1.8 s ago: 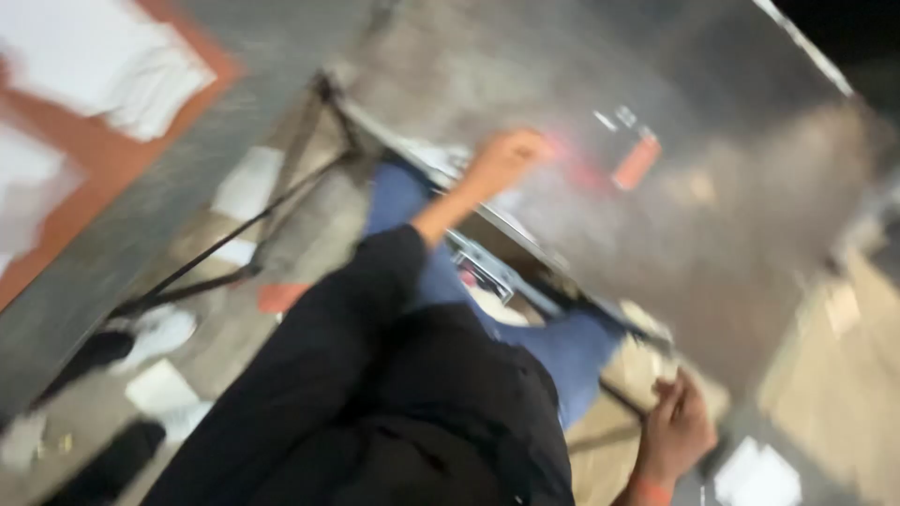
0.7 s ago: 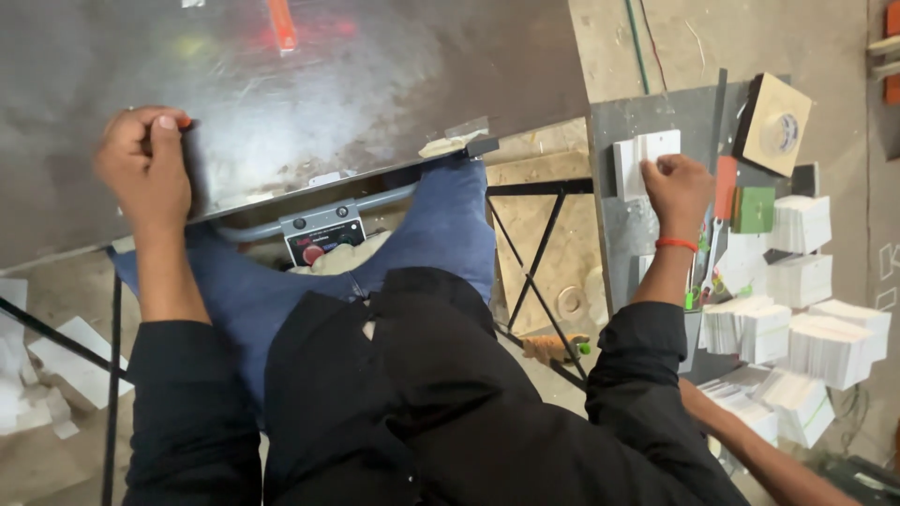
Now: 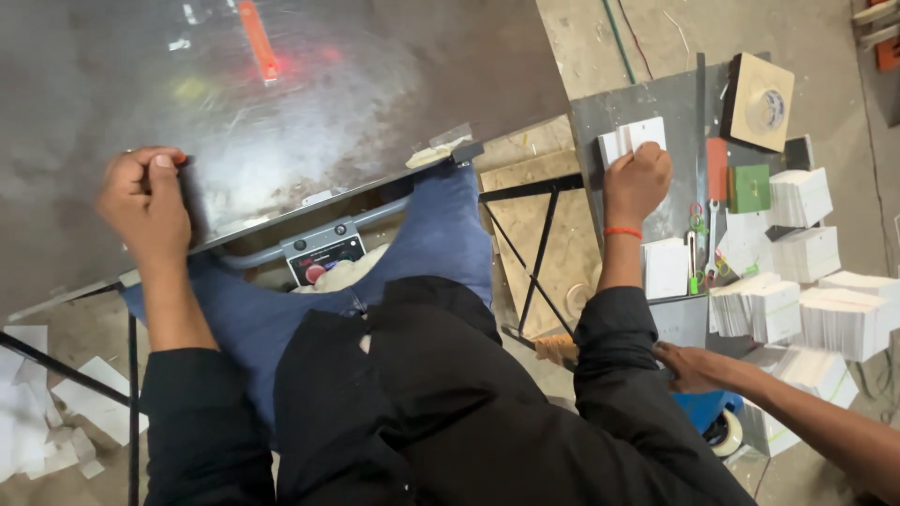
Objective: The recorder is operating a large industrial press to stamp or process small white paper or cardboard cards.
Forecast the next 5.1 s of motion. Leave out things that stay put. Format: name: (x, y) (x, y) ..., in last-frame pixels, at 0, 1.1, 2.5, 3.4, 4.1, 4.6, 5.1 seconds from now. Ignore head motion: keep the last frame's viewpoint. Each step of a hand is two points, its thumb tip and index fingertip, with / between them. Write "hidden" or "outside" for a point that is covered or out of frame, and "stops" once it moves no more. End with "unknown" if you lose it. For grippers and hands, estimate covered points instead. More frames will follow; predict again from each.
white card with punched hole: (645, 136) (312, 153) (296, 147) (303, 135) stops
left hand: (158, 164)/(175, 163) (225, 184)/(204, 149) (177, 149)/(152, 156) (172, 159)/(170, 166) (164, 162)/(170, 154) (172, 158)/(179, 155) (173, 159)/(181, 155)
right hand: (631, 154)/(638, 154) (320, 198)/(309, 170) (344, 160)/(350, 170) (342, 155)/(343, 163) (343, 157)/(339, 161) (345, 157)/(344, 164) (343, 157)/(351, 169)

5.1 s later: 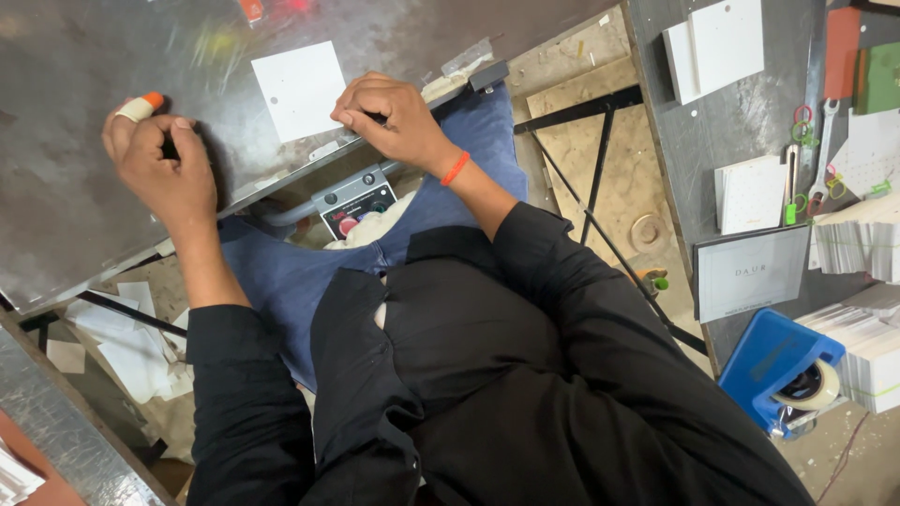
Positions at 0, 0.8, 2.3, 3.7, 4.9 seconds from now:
white card with punched hole: (301, 91) (302, 99) (299, 108) (305, 113) (303, 115)
right hand: (341, 115)/(353, 127) (358, 122)/(357, 132) (345, 131)/(356, 142) (369, 136)/(355, 145) (347, 137)/(357, 150)

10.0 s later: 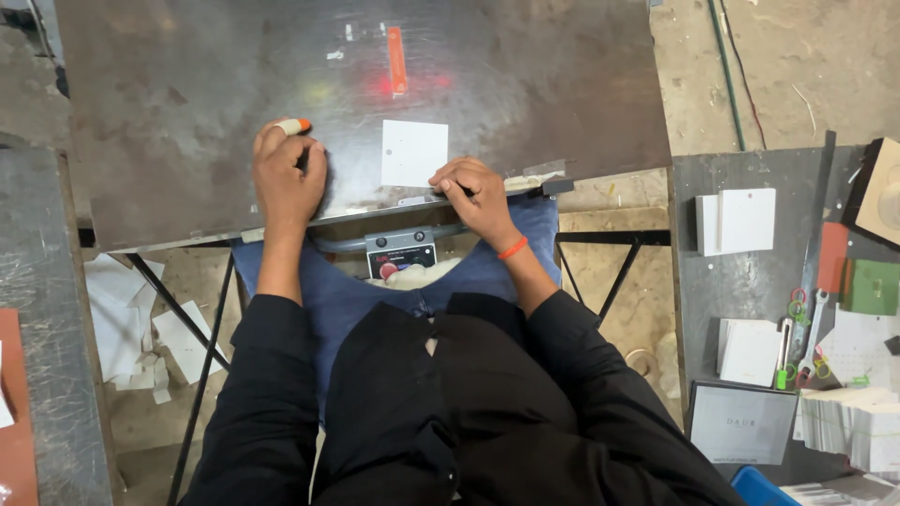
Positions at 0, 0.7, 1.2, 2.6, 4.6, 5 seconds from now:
white card with punched hole: (413, 153) (411, 153) (415, 154) (423, 174) (459, 169) (440, 86)
left hand: (318, 148)/(314, 149) (317, 149)/(313, 151) (320, 149)/(317, 150) (348, 194)/(338, 162) (361, 226)/(378, 235) (427, 280)/(425, 268)
right hand: (444, 180)/(444, 189) (442, 180)/(442, 191) (445, 180)/(444, 191) (448, 140)/(446, 152) (482, 182)/(493, 168) (475, 120)/(462, 91)

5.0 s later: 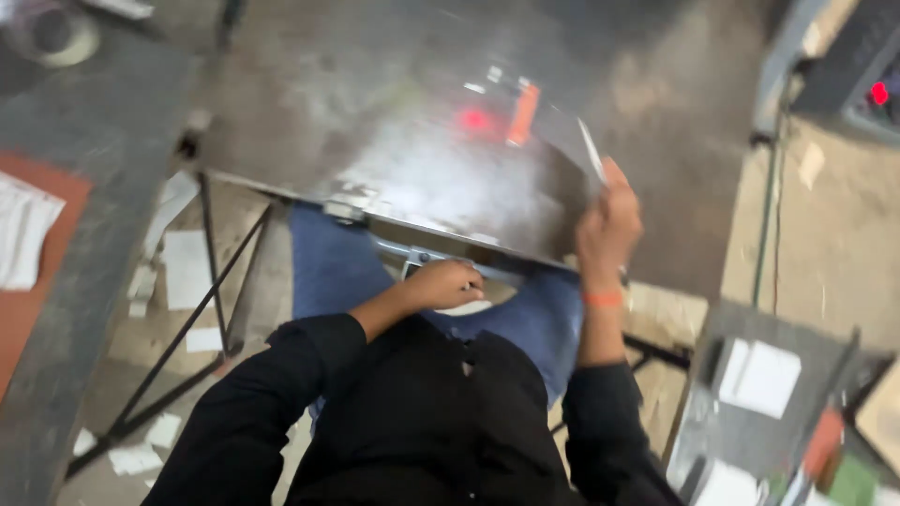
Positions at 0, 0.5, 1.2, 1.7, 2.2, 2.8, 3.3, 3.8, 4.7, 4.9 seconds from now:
white card with punched hole: (591, 149) (546, 104) (525, 78) (528, 89) (525, 102) (540, 86) (576, 34) hidden hidden hidden
white card with punched hole: (768, 378) (768, 378) (768, 378) (768, 378) (768, 378) (768, 378) (768, 378) (758, 369) (748, 385) (784, 372)
left hand: (476, 298)/(476, 286) (455, 278)/(465, 250) (464, 276)/(469, 259) (482, 232)/(482, 223) (493, 214)/(494, 206) (480, 258)/(486, 242) (456, 242)/(452, 238) (450, 244)/(445, 255) (454, 257)/(454, 258) (493, 258)/(491, 260)
right hand: (600, 187)/(601, 160) (551, 156)/(549, 117) (529, 123)/(520, 99) (526, 138)/(524, 115) (513, 155)/(518, 131) (526, 117)/(537, 95) (537, 131)/(541, 118) (734, 342)/(733, 337) (732, 401)/(730, 405) (769, 389)/(769, 386)

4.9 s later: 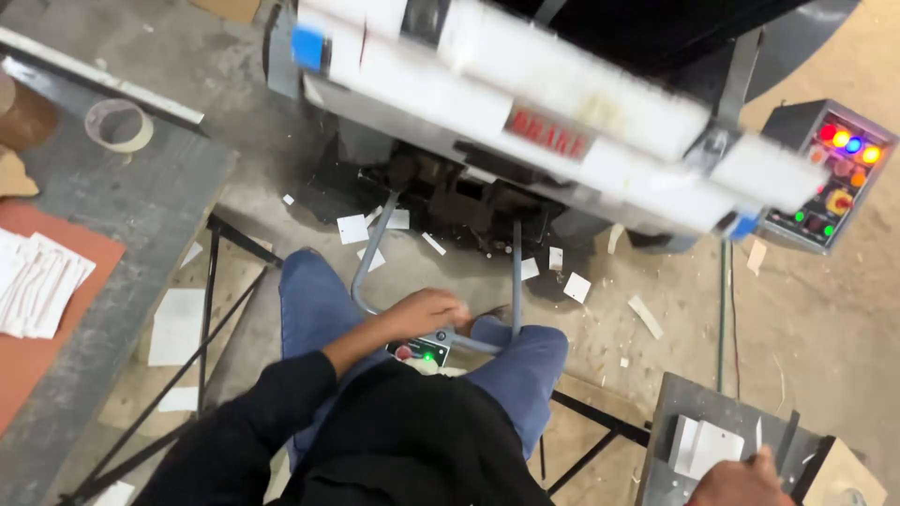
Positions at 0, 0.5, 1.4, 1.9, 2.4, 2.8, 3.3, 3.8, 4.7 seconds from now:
white card with punched hole: (759, 436) (498, 179) hidden hidden hidden (506, 143) (295, 234) (8, 262) hidden
white card with punched hole: (717, 450) (717, 450) (717, 450) (729, 427) (727, 447) (665, 279) (504, 151) hidden hidden
white card with punched hole: hidden hidden hidden hidden hidden (740, 439) (740, 439) (740, 439) (762, 446)
left hand: (461, 312)/(459, 315) (464, 269)/(472, 215) (122, 294)/(122, 282) (425, 327)/(433, 318) (412, 289)/(415, 289) (522, 223)/(521, 212) (287, 269)/(293, 250) (35, 322)/(31, 320) (403, 298)/(404, 299)
right hand: (743, 450)/(743, 447) (506, 205)/(497, 184) (643, 299)/(642, 284) (715, 436)/(725, 446) (717, 468)/(720, 467) (664, 314)/(669, 295) (510, 178)/(501, 158) (551, 136)/(557, 133) (726, 453)/(732, 464)

